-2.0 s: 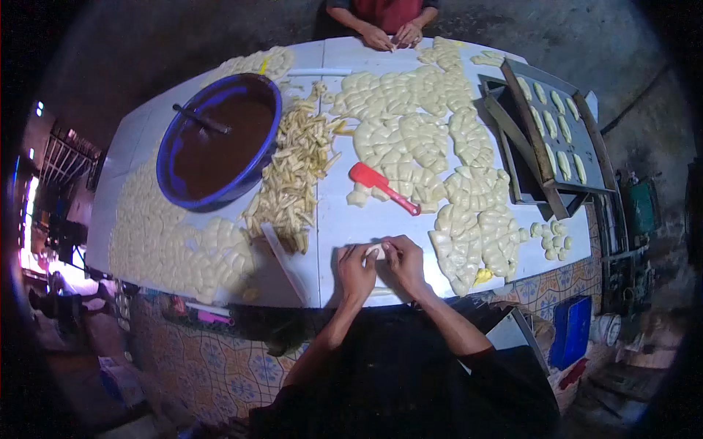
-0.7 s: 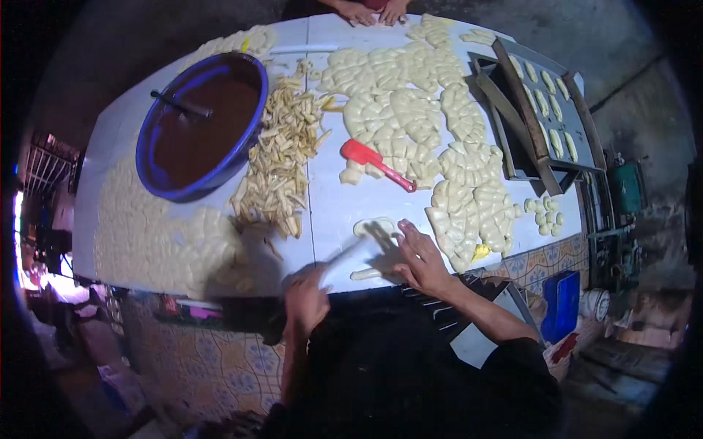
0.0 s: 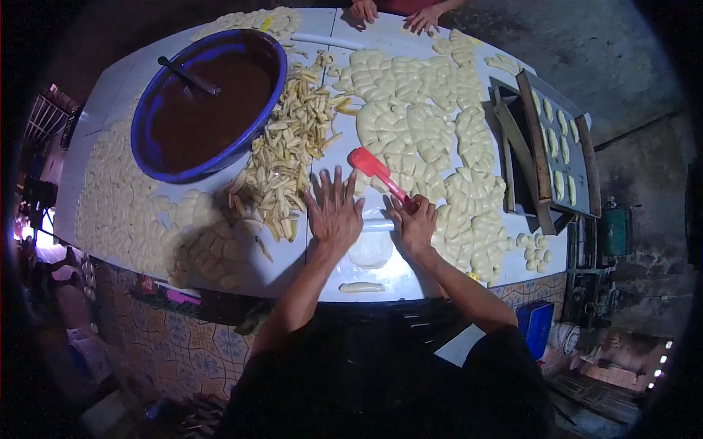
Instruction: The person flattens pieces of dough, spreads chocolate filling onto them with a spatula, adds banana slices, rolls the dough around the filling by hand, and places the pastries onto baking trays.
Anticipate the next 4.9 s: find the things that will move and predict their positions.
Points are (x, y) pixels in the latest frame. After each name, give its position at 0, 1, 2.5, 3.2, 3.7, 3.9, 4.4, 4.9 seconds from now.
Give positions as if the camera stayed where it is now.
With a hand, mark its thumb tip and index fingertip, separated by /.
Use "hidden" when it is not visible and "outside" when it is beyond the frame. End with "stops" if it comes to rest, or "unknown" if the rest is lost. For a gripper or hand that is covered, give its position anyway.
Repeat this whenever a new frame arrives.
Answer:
white rolling pin: (368, 225) (261, 231) (269, 245) stops
red spatula: (381, 178) (333, 155) (402, 246) (405, 196) (391, 183) stops
banana slice: hidden hidden hidden hidden (305, 201) (350, 212) (365, 233) (368, 248)
left hand: (362, 201)/(347, 173) (279, 241)/(255, 225) (265, 263)/(263, 255) (262, 258)/(264, 253) (261, 260)/(261, 255) (299, 248)/(298, 238) (359, 233)/(360, 230) (358, 257)/(359, 255)
right hand: (392, 214)/(392, 197) (329, 145)/(332, 145) (386, 253)/(381, 234) (412, 200)/(405, 185) (311, 207)/(310, 198) (361, 215)/(353, 204) (377, 242)/(372, 232) (383, 261)/(378, 251)

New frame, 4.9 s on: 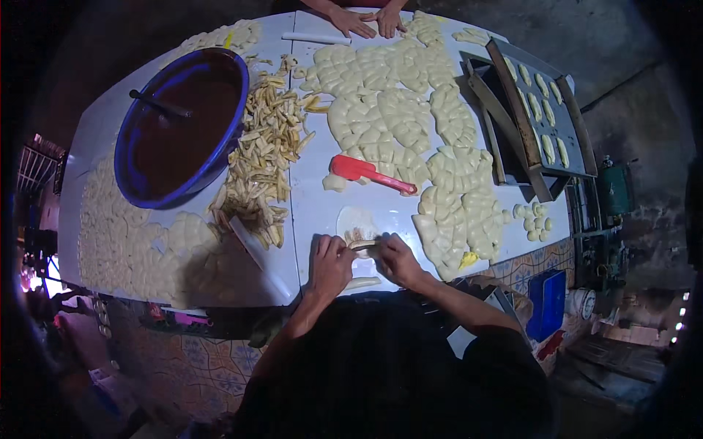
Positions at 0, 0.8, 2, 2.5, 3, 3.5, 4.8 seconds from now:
rolled filled pastry: (362, 282) (362, 282) (362, 282) (349, 288) (501, 191) (579, 167) hidden
dough piece: (358, 234) (361, 225) (360, 259) (355, 275) (509, 185) (581, 165) hidden
left hand: (351, 253)/(352, 251) (353, 244)/(340, 225) (346, 265)/(349, 245) (342, 283)/(337, 265) (336, 227)/(329, 215) (346, 227)/(341, 224) (352, 248)/(351, 236)
right hand: (378, 254)/(371, 244) (382, 230)/(384, 213) (377, 263)/(364, 248) (358, 292)/(347, 267) (510, 184)/(497, 175) (580, 157)/(587, 154) (366, 244)/(364, 230)

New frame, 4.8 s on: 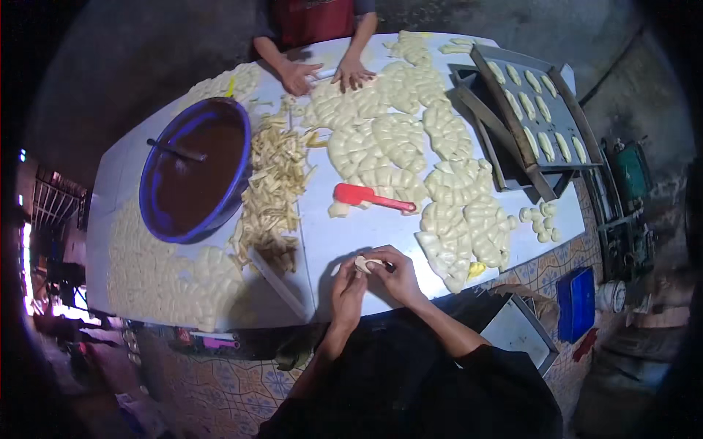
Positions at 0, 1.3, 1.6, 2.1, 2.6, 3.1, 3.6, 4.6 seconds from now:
white rolling pin: (278, 283) (342, 283) (360, 270) (363, 243) (333, 237) (292, 253) (303, 267) (285, 265)
red spatula: (372, 199) (372, 199) (372, 199) (372, 199) (361, 193) (231, 177) (217, 184) (378, 274)
left hand: (358, 268)/(358, 257) (315, 307)/(306, 290) (340, 277)/(342, 263) (352, 215)/(337, 192) (351, 241)/(362, 214) (307, 268)/(283, 252) (318, 288)/(296, 267) (309, 281)/(299, 268)
right hand: (370, 263)/(367, 251) (382, 282)/(378, 259) (385, 272)/(380, 259) (380, 228)/(376, 215) (370, 198)/(368, 184) (234, 182)/(232, 178) (219, 190)/(218, 196) (395, 283)/(387, 263)

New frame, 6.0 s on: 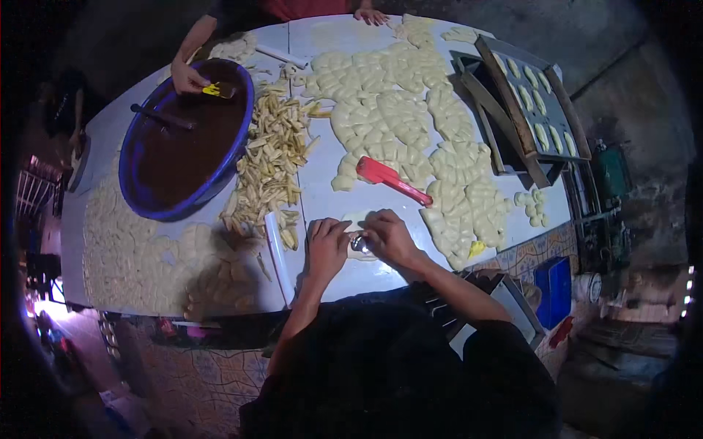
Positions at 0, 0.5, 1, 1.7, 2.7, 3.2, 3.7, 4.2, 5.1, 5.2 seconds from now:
dough piece: (358, 236) (362, 236) (365, 236) (356, 218) (368, 283) (373, 278) stops
dough piece: hidden hidden hidden hidden hidden hidden hidden hidden (405, 239) (379, 246)
left hand: (347, 233)/(348, 222) (355, 256)/(356, 249) (352, 247)/(357, 224) (345, 196)/(320, 175) (355, 288)/(359, 266) (333, 286)/(324, 271) (321, 271)/(321, 264) (312, 268)/(307, 261) (383, 239)/(385, 231) (375, 238)/(371, 232)
right hand: (369, 232)/(364, 223) (373, 258)/(371, 252) (378, 245)/(373, 232) (375, 199)/(387, 177) (389, 283)/(377, 264) (457, 269)/(463, 257) (363, 246)/(354, 218) (341, 259)/(327, 245) (417, 235)/(411, 216) (383, 238)/(376, 227)

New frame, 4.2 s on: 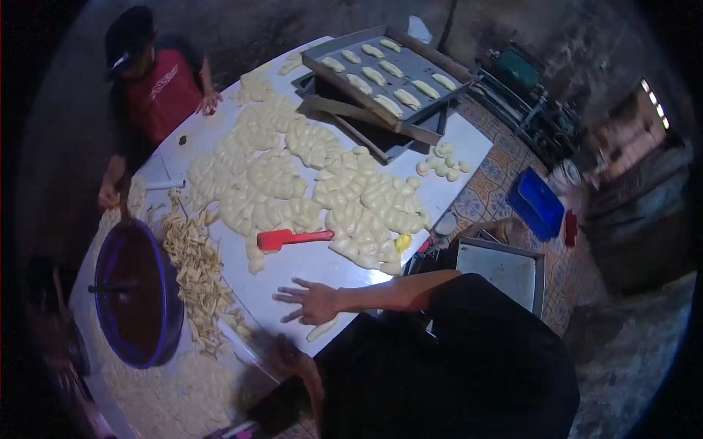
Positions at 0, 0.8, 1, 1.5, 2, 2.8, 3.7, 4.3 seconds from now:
white rolling pin: (245, 347) (245, 347) (245, 347) (245, 347) (242, 333) (311, 305) (247, 311) (245, 341)
red spatula: (293, 238) (293, 238) (293, 238) (293, 238) (293, 238) (293, 238) (271, 223) (162, 287)
dough piece: hidden (325, 283) (312, 299) (319, 308) (303, 294) stops
left hand: (285, 340)/(280, 335) (310, 292)/(311, 283) (307, 293)/(304, 289) (324, 307)/(295, 288) (284, 339)/(250, 336) (309, 308)/(289, 295) (264, 318)/(241, 303) (280, 351)/(261, 350)
right hand: (300, 321)/(284, 315) (334, 272)/(320, 260) (311, 290)/(301, 285) (328, 305)/(308, 292) (333, 293)/(318, 280) (333, 286)/(319, 278) (270, 226)/(269, 221) (172, 293)/(172, 292)

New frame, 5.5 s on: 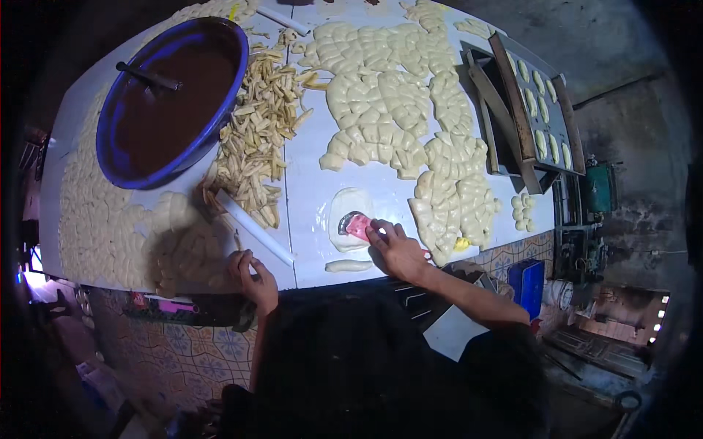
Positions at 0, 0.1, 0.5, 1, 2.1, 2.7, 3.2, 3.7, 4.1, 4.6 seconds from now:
red spatula: (379, 236) (380, 236) (359, 140) (347, 144) stops
dough piece: (350, 218) (350, 218) (350, 218) (350, 218) (349, 217) (347, 215) (347, 210) (351, 191) (346, 262) (342, 256)
banana slice: hidden hidden hidden (291, 161) (345, 228) hidden hidden hidden hidden hidden
left hand: (250, 258)/(249, 251) (249, 258)/(249, 251) (251, 262)/(250, 253) (254, 259)/(252, 252) (343, 230)/(342, 223) (335, 225)/(339, 210) (345, 229)/(331, 199) (341, 196)/(336, 161) (328, 268)/(335, 243) (325, 263)/(328, 232)
right hand: (375, 248)/(369, 228) (378, 249)/(373, 227) (357, 138)/(356, 129) (297, 157)/(296, 152) (359, 232)/(357, 223) (362, 225)/(357, 212) (354, 228)/(363, 201) (359, 194)/(357, 176) (365, 266)/(349, 250) (338, 271)/(331, 250)

